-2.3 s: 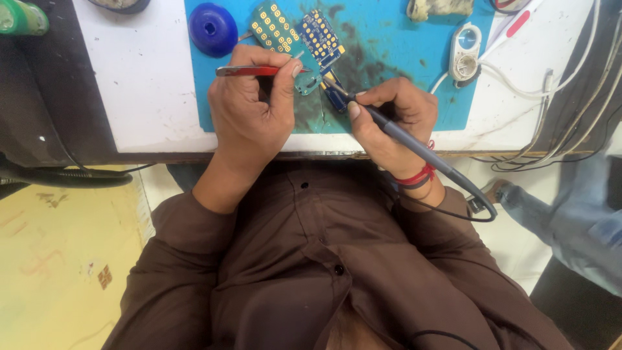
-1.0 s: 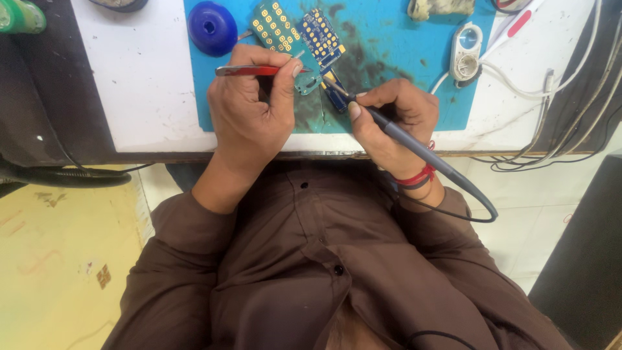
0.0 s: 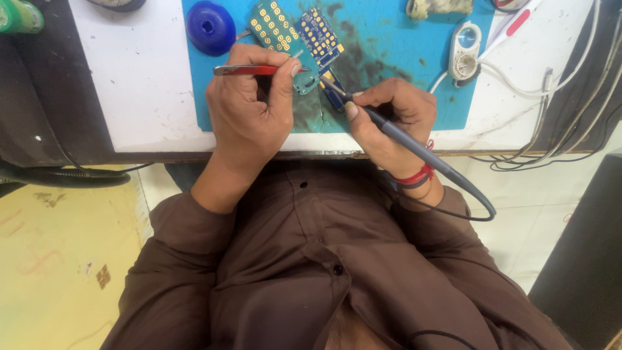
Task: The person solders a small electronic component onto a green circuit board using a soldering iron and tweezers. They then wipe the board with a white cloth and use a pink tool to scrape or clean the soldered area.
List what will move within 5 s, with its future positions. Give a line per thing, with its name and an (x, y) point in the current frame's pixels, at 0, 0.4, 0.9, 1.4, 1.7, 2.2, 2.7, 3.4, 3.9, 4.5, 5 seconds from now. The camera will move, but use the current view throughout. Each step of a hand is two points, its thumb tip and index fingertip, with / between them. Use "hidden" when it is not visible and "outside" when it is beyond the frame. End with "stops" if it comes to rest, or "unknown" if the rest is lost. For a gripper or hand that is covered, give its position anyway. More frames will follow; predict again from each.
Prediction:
grey soldering iron: (392, 129) (393, 127) (396, 125) (388, 153) (328, 108) (370, 113) (382, 120) (377, 110) stops
red tweezers: (258, 70) (257, 70) (249, 72) (230, 70) (193, 69) (237, 70) (248, 78) (262, 77) stops
green circuit board: (285, 44) (285, 44) (285, 44) (285, 44) (283, 47) (301, 74) (302, 90) stops
blue circuit board: (323, 50) (323, 50) (323, 50) (323, 50) (310, 29) (327, 49) (322, 51) (319, 40) stops
left hand: (295, 60)/(282, 63) (295, 60)/(282, 63) (285, 61)/(272, 59) (264, 61)/(256, 51) (217, 59)/(208, 45) (265, 60)/(257, 51) (285, 70)/(274, 58) (293, 63)/(281, 61) stops
right hand: (351, 104)/(361, 100) (357, 100)/(365, 94) (369, 91)/(379, 85) (359, 109)/(356, 91) (290, 94)/(307, 47) (337, 92)/(351, 59) (356, 96)/(397, 53) (339, 82)/(348, 71) (340, 84)/(350, 76) (341, 79)/(351, 69) (343, 79)/(352, 70)

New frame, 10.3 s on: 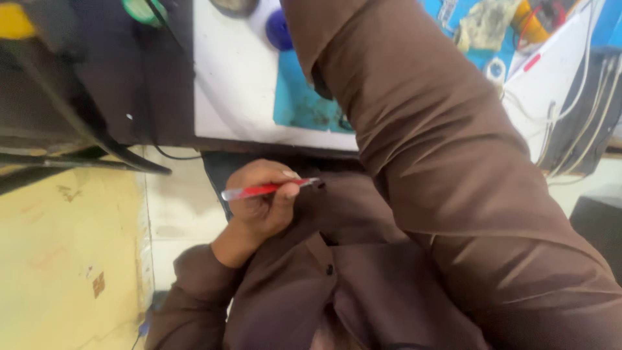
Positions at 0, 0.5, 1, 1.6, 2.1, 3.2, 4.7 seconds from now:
red tweezers: (269, 189) (361, 121) (457, 51) stops
green circuit board: (383, 78) (383, 78) (384, 90) (369, 82) (367, 77) stops
white and pink toothbrush: (523, 71) (523, 71) (541, 59) (562, 45) (619, 89) (425, 76) (416, 69)
left hand: (298, 184)/(285, 175) (345, 159)/(337, 150) (378, 114)/(361, 74) (351, 103)/(352, 67) (353, 99)/(355, 74) stops

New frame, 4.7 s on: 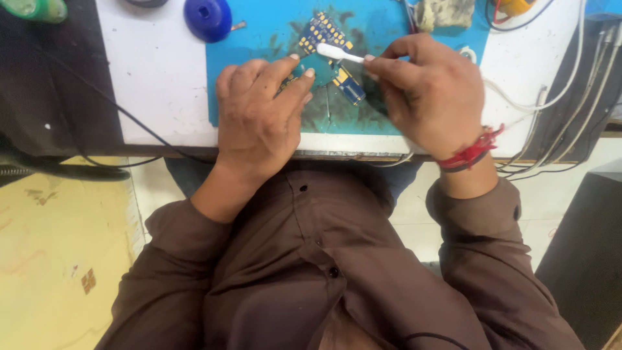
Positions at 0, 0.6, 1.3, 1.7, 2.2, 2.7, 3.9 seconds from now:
red tweezers: (411, 19) (411, 28) (411, 37) (424, 68) (374, 91) (366, 94) (366, 97)
white and pink toothbrush: (374, 63) (400, 43) (439, 14) stops
left hand: (305, 97)/(309, 73) (305, 97)/(311, 75) (312, 99)/(311, 72) (314, 99)/(314, 72) (317, 102)/(316, 72) stops
right hand: (391, 78)/(377, 70) (419, 26)/(418, 7) (411, 51)/(420, 52) (405, 58)/(418, 45) (354, 81)/(361, 62) (342, 80)/(350, 65) (344, 81)/(350, 71)

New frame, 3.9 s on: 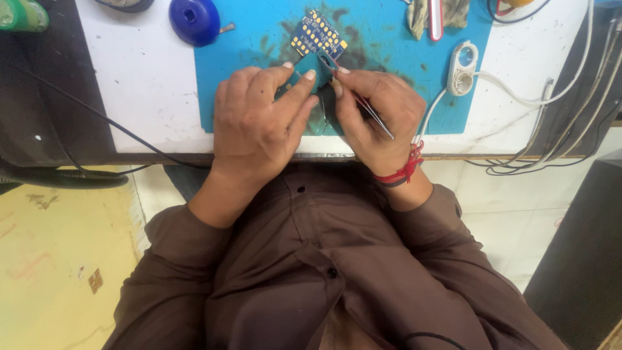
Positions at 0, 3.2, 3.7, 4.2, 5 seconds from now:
green circuit board: (303, 75) (309, 91) (289, 118) stops
left hand: (314, 101)/(311, 72) (311, 113)/(299, 71) (310, 177)/(287, 145) outside/(212, 304) (268, 172)/(285, 157)

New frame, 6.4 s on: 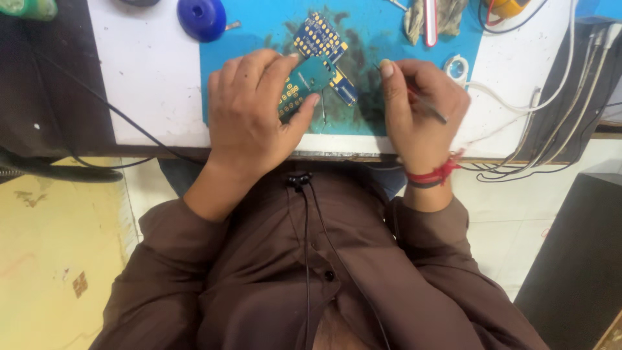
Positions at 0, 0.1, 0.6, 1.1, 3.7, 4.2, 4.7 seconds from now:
red tweezers: (413, 94) (407, 98) (358, 114) (386, 89) hidden (375, 94) (376, 88)
green circuit board: (301, 85) (299, 87) (300, 89) (299, 89) (295, 99) stops
left hand: (311, 102)/(292, 69) (312, 101)/(292, 60) (310, 103)/(295, 65) (313, 104)/(295, 56) (263, 180)/(268, 170) (296, 144)/(302, 135) (294, 142)/(301, 130)
right hand: (388, 67)/(395, 75) (380, 72)/(385, 60) (334, 102)/(337, 93) (364, 74)/(373, 63) unknown

